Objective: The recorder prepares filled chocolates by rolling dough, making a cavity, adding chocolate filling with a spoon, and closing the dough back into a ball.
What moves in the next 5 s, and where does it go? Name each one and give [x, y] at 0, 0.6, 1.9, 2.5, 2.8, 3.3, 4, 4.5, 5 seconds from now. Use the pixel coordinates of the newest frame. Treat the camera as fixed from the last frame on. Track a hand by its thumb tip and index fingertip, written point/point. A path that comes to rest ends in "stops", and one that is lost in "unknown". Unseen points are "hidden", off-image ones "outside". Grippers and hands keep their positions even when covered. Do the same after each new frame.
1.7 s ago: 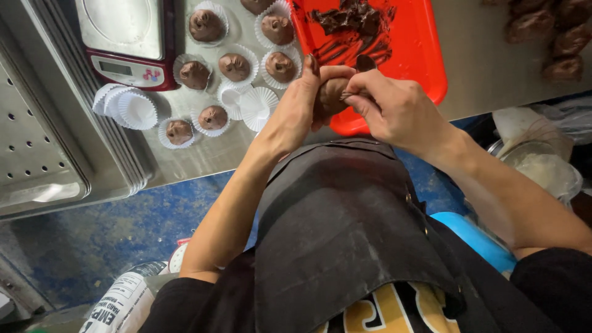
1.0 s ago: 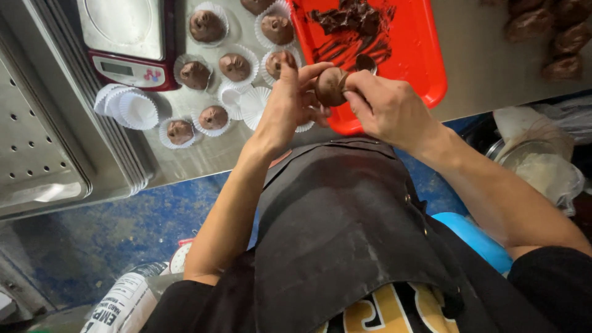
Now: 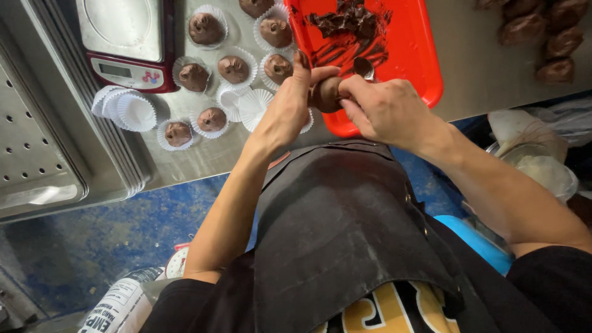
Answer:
chocolate dough ball: [327, 94] [317, 82] [305, 97] [300, 97] [298, 95] [300, 97] [302, 99] [307, 105] [311, 109]
left hand: [298, 58]/[336, 72] [263, 65]/[318, 60] [262, 70]/[314, 58] [262, 74]/[311, 62] [255, 72]/[304, 63] [255, 81]/[303, 68] [264, 88]/[311, 74] [273, 79]/[320, 76] [279, 69]/[330, 82]
right hand: [343, 104]/[348, 92] [349, 67]/[338, 41] [316, 110]/[312, 78] [325, 106]/[305, 93] [333, 149]/[320, 139] [320, 107]/[321, 91] [316, 101]/[322, 95] [319, 104]/[321, 97] [322, 108]/[325, 101]

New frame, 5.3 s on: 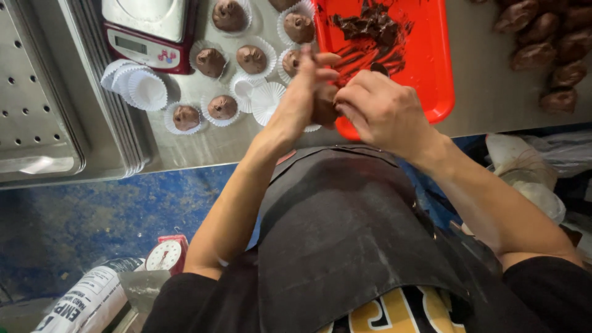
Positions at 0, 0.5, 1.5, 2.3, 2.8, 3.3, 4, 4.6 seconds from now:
chocolate dough ball: [325, 105] [324, 87] [333, 86] [334, 90] [337, 77] [314, 103] [306, 120] [296, 104]
left hand: [298, 50]/[340, 69] [287, 58]/[339, 65] [268, 48]/[331, 67] [290, 52]/[344, 70] [282, 59]/[338, 55] [266, 55]/[335, 50] [265, 88]/[310, 72] [206, 141]/[225, 120]
right hand: [339, 106]/[342, 97] [341, 94]/[347, 78] [352, 91]/[357, 87] [350, 97]/[355, 90] [331, 110]/[342, 47] [331, 124]/[339, 62] [299, 143]/[292, 99] [295, 118]/[289, 92]

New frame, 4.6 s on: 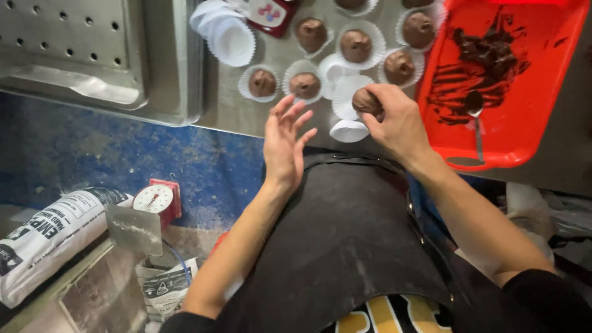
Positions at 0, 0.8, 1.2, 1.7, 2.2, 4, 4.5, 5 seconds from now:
chocolate dough ball: [366, 102] [390, 46] outside outside stops
white paper liner: [349, 96] [372, 66] outside outside stops
chocolate ball in paper liner: [312, 34] [312, 34] [312, 34] [312, 34] [312, 34] [325, 44] outside outside
left hand: [272, 111]/[292, 96] [342, 32]/[375, 41] [192, 18]/[229, 3] [134, 21]/[170, 5] [174, 9]/[213, 2] [346, 46]/[340, 46] outside outside
right hand: [365, 116]/[370, 88] [379, 71]/[385, 41] outside outside outside outside unknown

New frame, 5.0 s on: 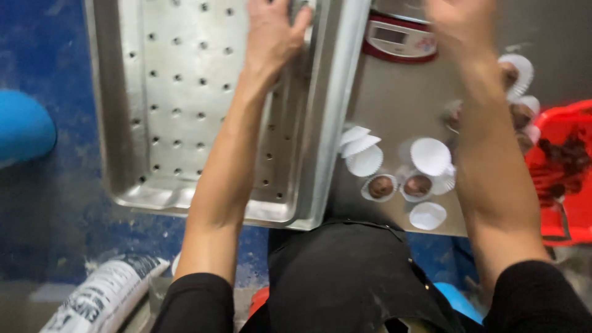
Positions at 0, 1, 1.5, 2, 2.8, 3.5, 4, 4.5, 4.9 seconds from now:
chocolate ball in paper liner: [259, 38] [212, 2] [212, 2] [212, 2] [212, 2] [212, 2] [212, 2] hidden hidden
chocolate ball in paper liner: [454, 117] [401, 95] hidden hidden hidden hidden hidden hidden hidden
chocolate ball in paper liner: [425, 136] [425, 136] [425, 136] [425, 136] [425, 136] [425, 136] [425, 136] [418, 122] [425, 107]
chocolate ball in paper liner: [380, 187] [380, 187] [380, 187] [380, 187] [380, 187] [380, 187] [380, 187] [380, 187] [327, 167]
chocolate ball in paper liner: [524, 141] [524, 141] [524, 141] [524, 141] [481, 110] outside hidden hidden hidden
chocolate ball in paper liner: [521, 115] [468, 55] hidden hidden hidden hidden hidden hidden hidden
chocolate ball in paper liner: [508, 75] [508, 75] [508, 75] [508, 75] [449, 49] [119, 16] hidden hidden hidden
left hand: [306, 9]/outside [402, 84]/[406, 92] unknown
right hand: [454, 1]/[458, 1] [452, 59]/[459, 37] outside [372, 39]/[376, 16] [468, 116]/[480, 101] [176, 16]/[184, 1] [394, 26]/[398, 12] [408, 144]/[418, 114] [412, 112]/[416, 95]

